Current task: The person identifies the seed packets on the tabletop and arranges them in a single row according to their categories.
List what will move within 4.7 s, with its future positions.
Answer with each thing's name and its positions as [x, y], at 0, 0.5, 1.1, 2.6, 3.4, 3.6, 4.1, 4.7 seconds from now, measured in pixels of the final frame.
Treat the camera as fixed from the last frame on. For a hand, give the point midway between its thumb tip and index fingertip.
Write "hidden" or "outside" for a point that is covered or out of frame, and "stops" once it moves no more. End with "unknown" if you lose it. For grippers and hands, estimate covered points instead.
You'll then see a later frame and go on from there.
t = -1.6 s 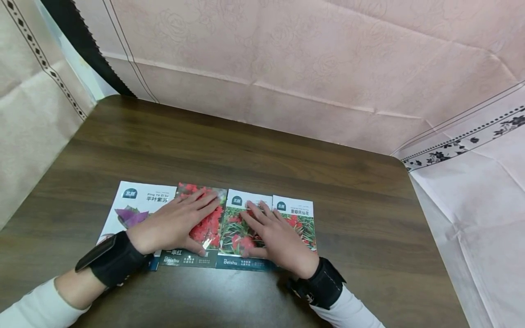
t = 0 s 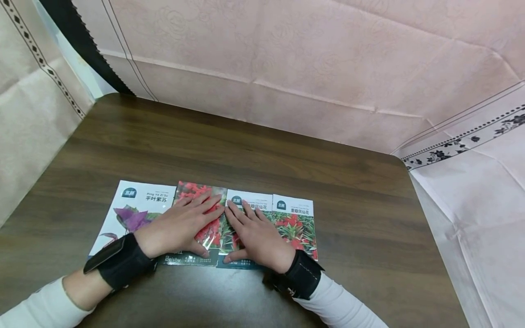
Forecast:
left hand: [216, 233] [216, 232] [179, 219] unknown

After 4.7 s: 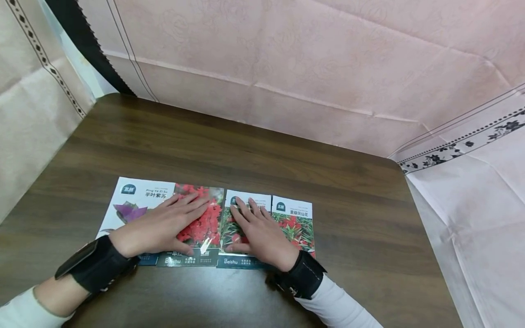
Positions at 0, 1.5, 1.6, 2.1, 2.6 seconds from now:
left hand: [203, 229] [158, 219] unknown
right hand: [226, 227] [275, 230] unknown

